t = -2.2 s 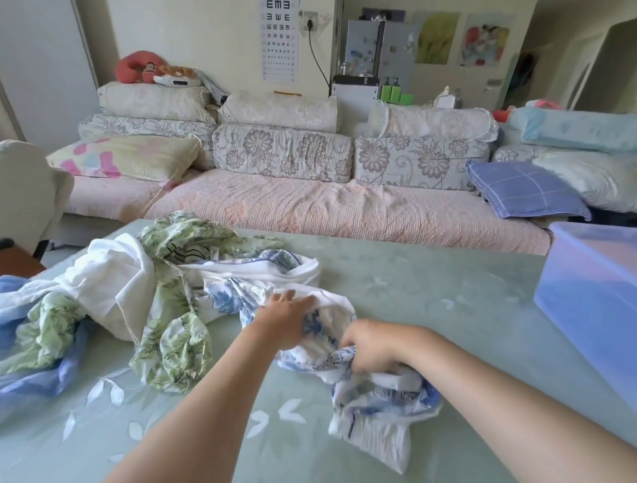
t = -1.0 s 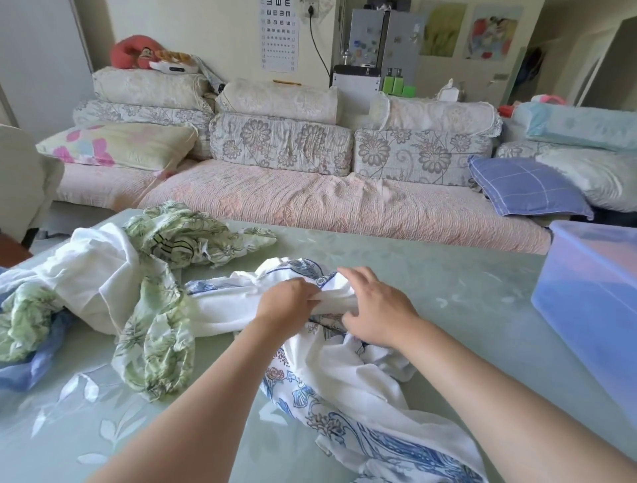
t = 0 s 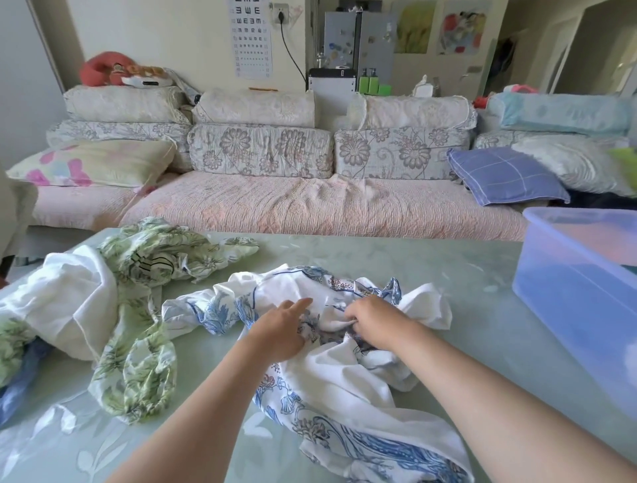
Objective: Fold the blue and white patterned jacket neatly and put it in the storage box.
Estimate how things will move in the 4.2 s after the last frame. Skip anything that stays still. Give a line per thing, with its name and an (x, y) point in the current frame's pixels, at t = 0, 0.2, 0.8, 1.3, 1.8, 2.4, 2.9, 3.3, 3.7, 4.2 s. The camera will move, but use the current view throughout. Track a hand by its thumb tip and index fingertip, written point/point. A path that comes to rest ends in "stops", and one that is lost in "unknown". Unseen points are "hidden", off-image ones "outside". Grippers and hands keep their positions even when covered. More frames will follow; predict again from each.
blue and white patterned jacket: (330, 359) (332, 357) (330, 355) (335, 381) (328, 373) (338, 366) (355, 370) (370, 379) (376, 366) (374, 368)
left hand: (296, 334)/(311, 295) (296, 324)/(311, 282) (285, 290)/(292, 278) (286, 340)/(292, 347) (266, 279)/(267, 284) (280, 320)/(296, 316) (279, 384)/(291, 374) (303, 310)/(311, 319) (251, 322)/(268, 288) (295, 312)/(299, 310)
right hand: (362, 327)/(353, 332) (402, 297)/(394, 294) (351, 322)/(340, 279) (349, 347)/(367, 351) (353, 295)/(349, 298) (340, 314)/(336, 307) (384, 325)/(380, 324) (334, 341)/(335, 290) (412, 315)/(410, 313) (295, 332)/(301, 266)

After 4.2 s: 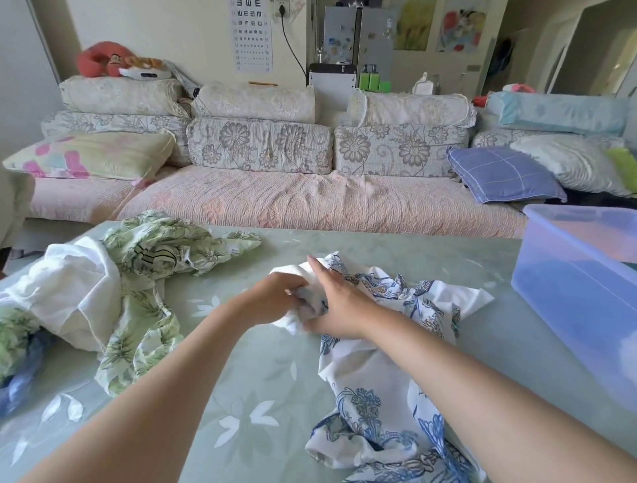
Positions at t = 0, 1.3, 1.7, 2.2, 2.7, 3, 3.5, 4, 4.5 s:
blue and white patterned jacket: (378, 359) (433, 374) (432, 372) (389, 335) (388, 349) (388, 343) (376, 344) (363, 337) (358, 338)
left hand: (300, 304)/(304, 302) (412, 318)/(429, 320) (416, 306)/(405, 302) (328, 192)/(332, 186) (364, 300)/(362, 267) (340, 303)/(363, 287) (352, 279)/(366, 278) (336, 302)/(315, 292) (362, 293)/(359, 264)
right hand: (301, 323)/(307, 259) (515, 321)/(495, 320) (474, 319)/(468, 288) (423, 258)/(425, 256) (465, 280)/(458, 272) (456, 255)/(451, 243) (411, 312)/(413, 289) (443, 250)/(434, 240) (404, 290)/(421, 274)

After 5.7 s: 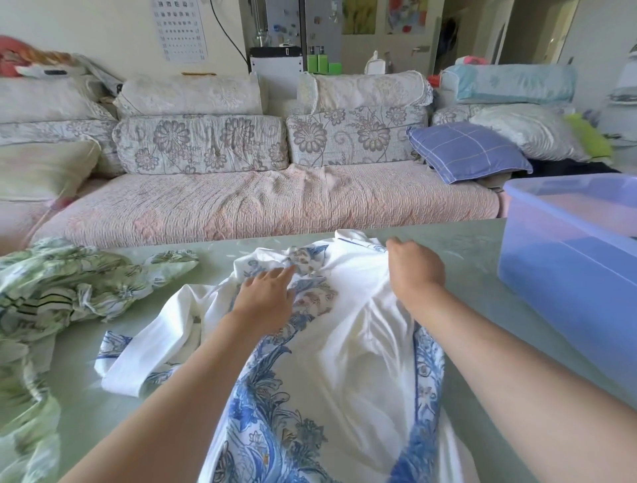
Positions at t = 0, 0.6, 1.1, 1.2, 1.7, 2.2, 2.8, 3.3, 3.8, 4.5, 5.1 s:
blue and white patterned jacket: (323, 359) (303, 369) (300, 378) (297, 379) (313, 405) (321, 362) (293, 348) (295, 330) (294, 322) (291, 326) (301, 409)
left hand: (290, 286)/(295, 261) (177, 304)/(200, 290) (206, 312)/(237, 289) (212, 322)/(246, 312) outside/(314, 470) (311, 406)/(310, 410) (232, 418)/(216, 407) (243, 333)/(270, 268) (236, 316)/(239, 325) (233, 367)/(211, 372) outside
right hand: (406, 258)/(398, 249) (291, 338)/(292, 301) (299, 337)/(299, 297) (302, 346)/(301, 322) outside (420, 435)/(395, 385) (403, 330)/(373, 323) (374, 323)/(362, 268) (382, 303)/(374, 299) (394, 328)/(386, 313) outside

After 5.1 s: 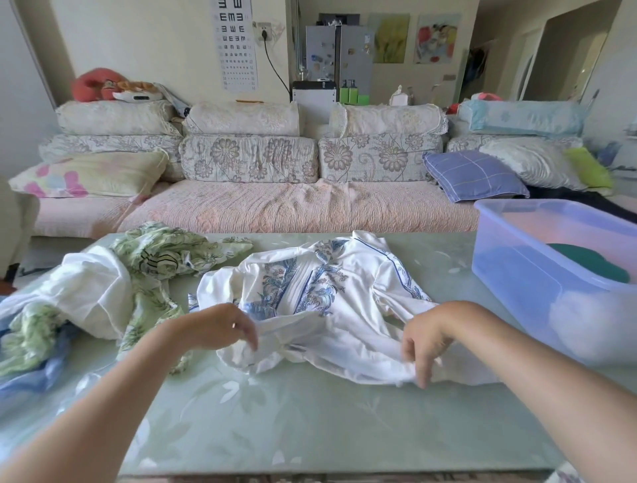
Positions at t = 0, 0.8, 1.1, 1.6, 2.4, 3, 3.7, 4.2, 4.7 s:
blue and white patterned jacket: (328, 307) (326, 304) (323, 304) (324, 347) (344, 342) (332, 327) (322, 319) (324, 318) (316, 310)
left hand: (234, 333)/(260, 346) (276, 373)/(296, 350) (249, 344)/(289, 319) (295, 360)/(298, 375) (370, 303)/(375, 300) (302, 263)/(311, 259) (280, 255)/(287, 241) (290, 259)/(296, 261) (258, 256)/(259, 247)
right hand: (420, 390)/(419, 370) (368, 349)/(354, 348) (372, 322)/(349, 312) (365, 334)/(359, 342) (442, 311)/(439, 310) (371, 261)/(368, 240) (339, 238)/(332, 234) (302, 249)/(310, 249) (294, 237)/(290, 226)

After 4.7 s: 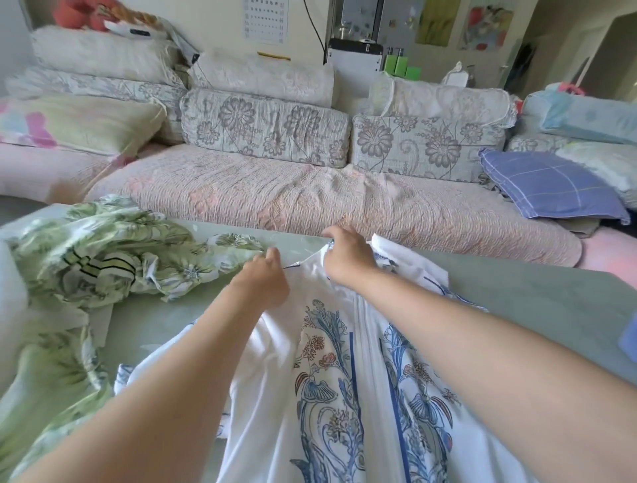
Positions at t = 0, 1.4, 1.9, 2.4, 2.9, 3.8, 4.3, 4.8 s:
blue and white patterned jacket: (358, 383) outside outside outside outside outside outside (412, 458)
left hand: (272, 278)/(273, 260) outside/(334, 470) outside outside outside outside (509, 429)/(504, 392) (527, 396)/(501, 349)
right hand: (332, 253)/(326, 233) outside/(370, 442) outside unknown

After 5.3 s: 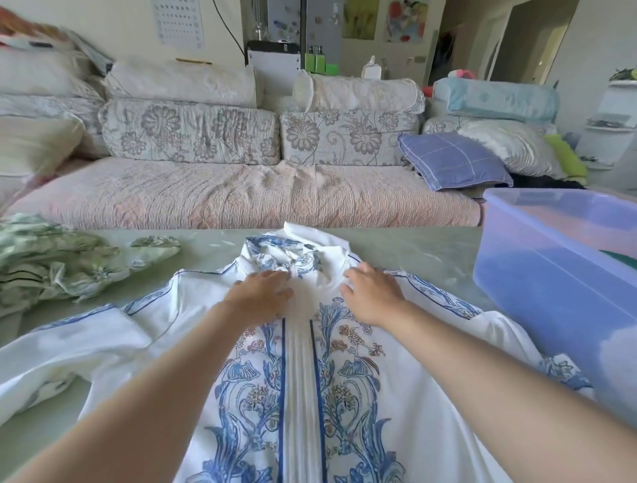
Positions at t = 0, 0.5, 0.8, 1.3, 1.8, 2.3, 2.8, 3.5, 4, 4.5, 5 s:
blue and white patterned jacket: (299, 378) (309, 358) (311, 360) (298, 353) (296, 413) (299, 420) (297, 423) (301, 390) (301, 388) (299, 399) (298, 410)
left hand: (292, 286)/(286, 273) (268, 269)/(264, 253) (258, 266)/(259, 246) (290, 261)/(275, 203) (197, 356)/(232, 360) (223, 344)/(256, 350) (241, 299)/(255, 296) (214, 267)/(230, 256) (263, 292)/(257, 272) (303, 318)/(287, 328) (264, 330)/(283, 337)
right hand: (345, 283)/(348, 274) (307, 237)/(311, 222) (307, 231)/(306, 231) (310, 219)/(294, 209) (334, 340)/(304, 343) (328, 339)/(326, 340) (348, 305)/(343, 311) (367, 259)/(361, 250) (315, 304)/(314, 276) (333, 326)/(315, 303) (334, 340)/(327, 338)

